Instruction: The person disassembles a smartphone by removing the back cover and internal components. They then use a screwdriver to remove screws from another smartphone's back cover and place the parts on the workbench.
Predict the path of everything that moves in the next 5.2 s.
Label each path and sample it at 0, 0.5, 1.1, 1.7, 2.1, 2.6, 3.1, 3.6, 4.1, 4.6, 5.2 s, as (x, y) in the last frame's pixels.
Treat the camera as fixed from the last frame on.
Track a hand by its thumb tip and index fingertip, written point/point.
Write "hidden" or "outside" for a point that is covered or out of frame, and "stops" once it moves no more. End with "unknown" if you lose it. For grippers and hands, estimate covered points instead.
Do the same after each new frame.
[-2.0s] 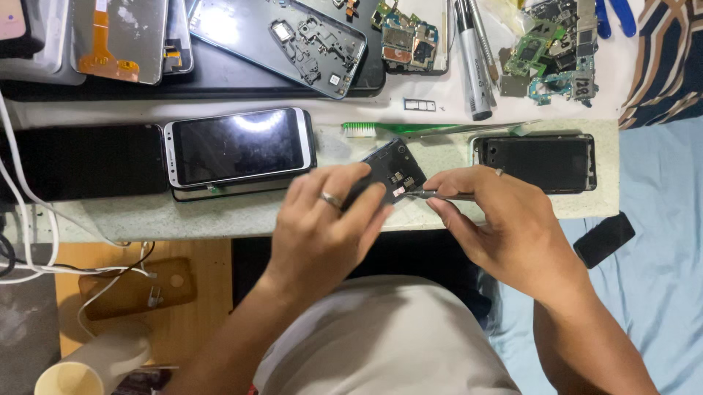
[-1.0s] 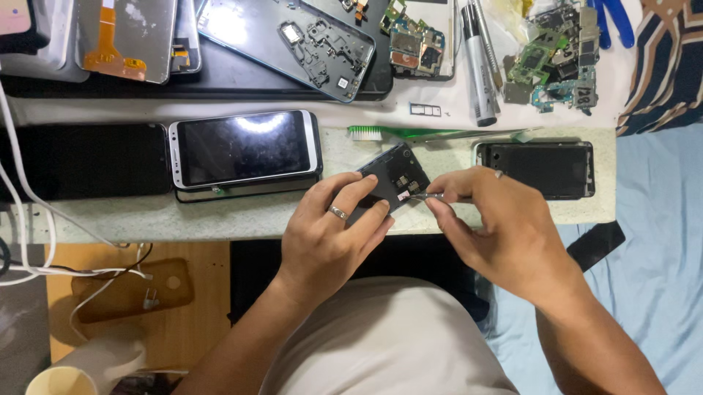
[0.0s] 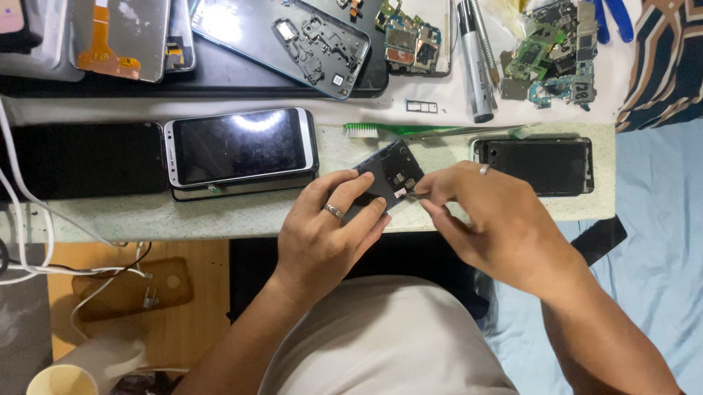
slim metal precision tool: (446, 196) (446, 187) hidden hidden hidden hidden hidden hidden (442, 195) (458, 190) (477, 184)
left hand: (383, 217)/(379, 204) (384, 218)/(379, 204) (382, 217)/(379, 203) (384, 217)/(379, 203) (384, 217)/(378, 203) (383, 215)/(378, 202) (383, 211)/(373, 203) (384, 207)/(381, 199) (398, 199)/(393, 188) (385, 196)/(381, 196) (357, 118)/(353, 124)
right hand: (426, 207)/(439, 193) (419, 187)/(445, 177) (422, 204)/(415, 190) (417, 201)/(423, 188) (416, 213)/(422, 191) (427, 212)/(421, 188) (428, 213)/(416, 187) (425, 216)/(418, 187) (422, 211)/(420, 191) (469, 194)/(470, 187) (479, 188)/(479, 182)

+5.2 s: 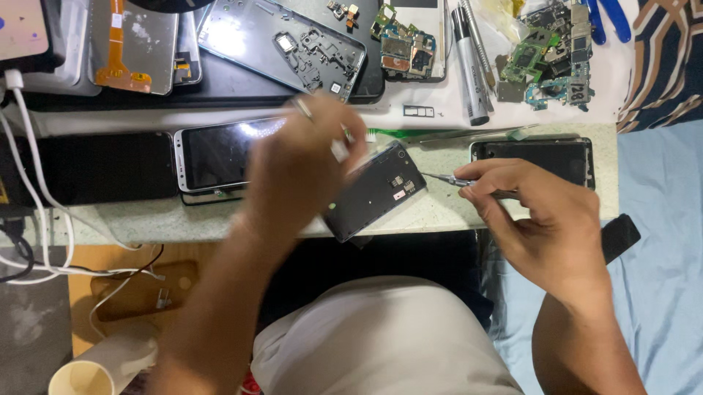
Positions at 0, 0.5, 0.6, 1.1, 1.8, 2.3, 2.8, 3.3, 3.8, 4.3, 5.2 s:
dark smartphone with back cover off: (373, 191) (373, 191) (373, 191) (392, 201) (381, 202) (377, 205) (368, 186) stops
slim metal precision tool: (475, 185) (470, 189) (471, 186) (467, 181) (458, 200) (451, 215) (439, 218) (439, 215) (438, 220) (443, 209) (436, 200)
left hand: (358, 125)/(353, 130) (305, 72)/(299, 77) (332, 138)/(319, 151) (378, 235)/(388, 200) (397, 266)/(378, 221) (392, 259)/(381, 217) (367, 244)/(366, 203) (370, 245)/(366, 204) stops
right hand: (477, 190)/(476, 183) (473, 191)/(473, 186) (467, 190)/(473, 184) (466, 184)/(474, 177) (456, 201)/(465, 199) (448, 219)/(453, 210) (439, 222)/(448, 218) (436, 220)/(444, 215) (435, 227)/(437, 218) (438, 208)/(449, 208) (427, 210)/(433, 198)

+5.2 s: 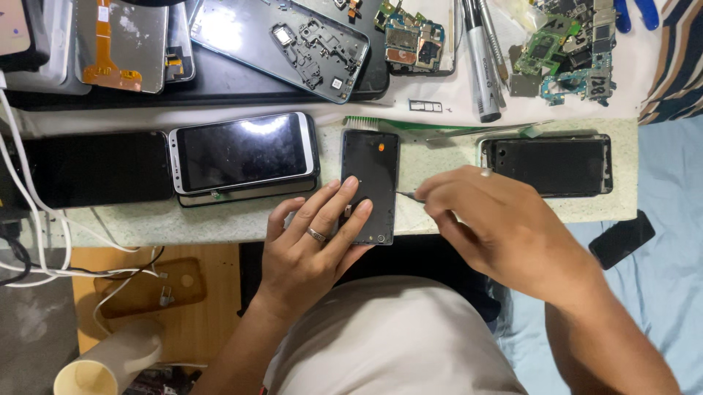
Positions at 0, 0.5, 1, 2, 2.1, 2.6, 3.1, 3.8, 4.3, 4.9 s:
slim metal precision tool: (442, 204) (440, 197) (438, 189) (446, 194) (443, 192) (447, 163) (438, 169) (433, 157) hidden hidden
left hand: (377, 247)/(368, 206) (372, 247)/(369, 206) (377, 244)/(369, 205) (385, 208)/(382, 189) (389, 206)/(384, 184) (386, 198)/(378, 197) (385, 198)/(377, 197) (386, 198)/(378, 193) (344, 108)/(332, 84) (403, 227)/(385, 190)
right hand: (432, 214)/(438, 202) (409, 206)/(406, 180) (414, 202)/(412, 173) (434, 205)/(415, 181) (437, 200)/(426, 179) (438, 172)/(445, 156) (423, 179)/(432, 165) (402, 179)/(410, 142) (409, 168)/(416, 149) (418, 183)/(399, 158)

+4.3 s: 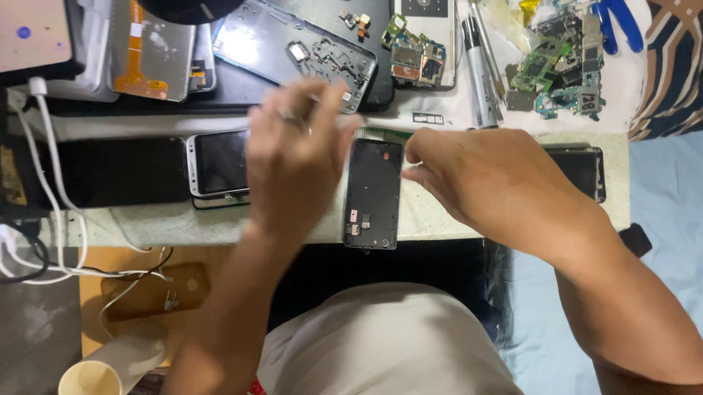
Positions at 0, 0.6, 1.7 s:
left hand: (353, 120)/(343, 98) (408, 234)/(390, 197) (391, 197)/(389, 192)
right hand: (414, 177)/(421, 159) (423, 190)/(406, 166) (434, 206)/(436, 193)

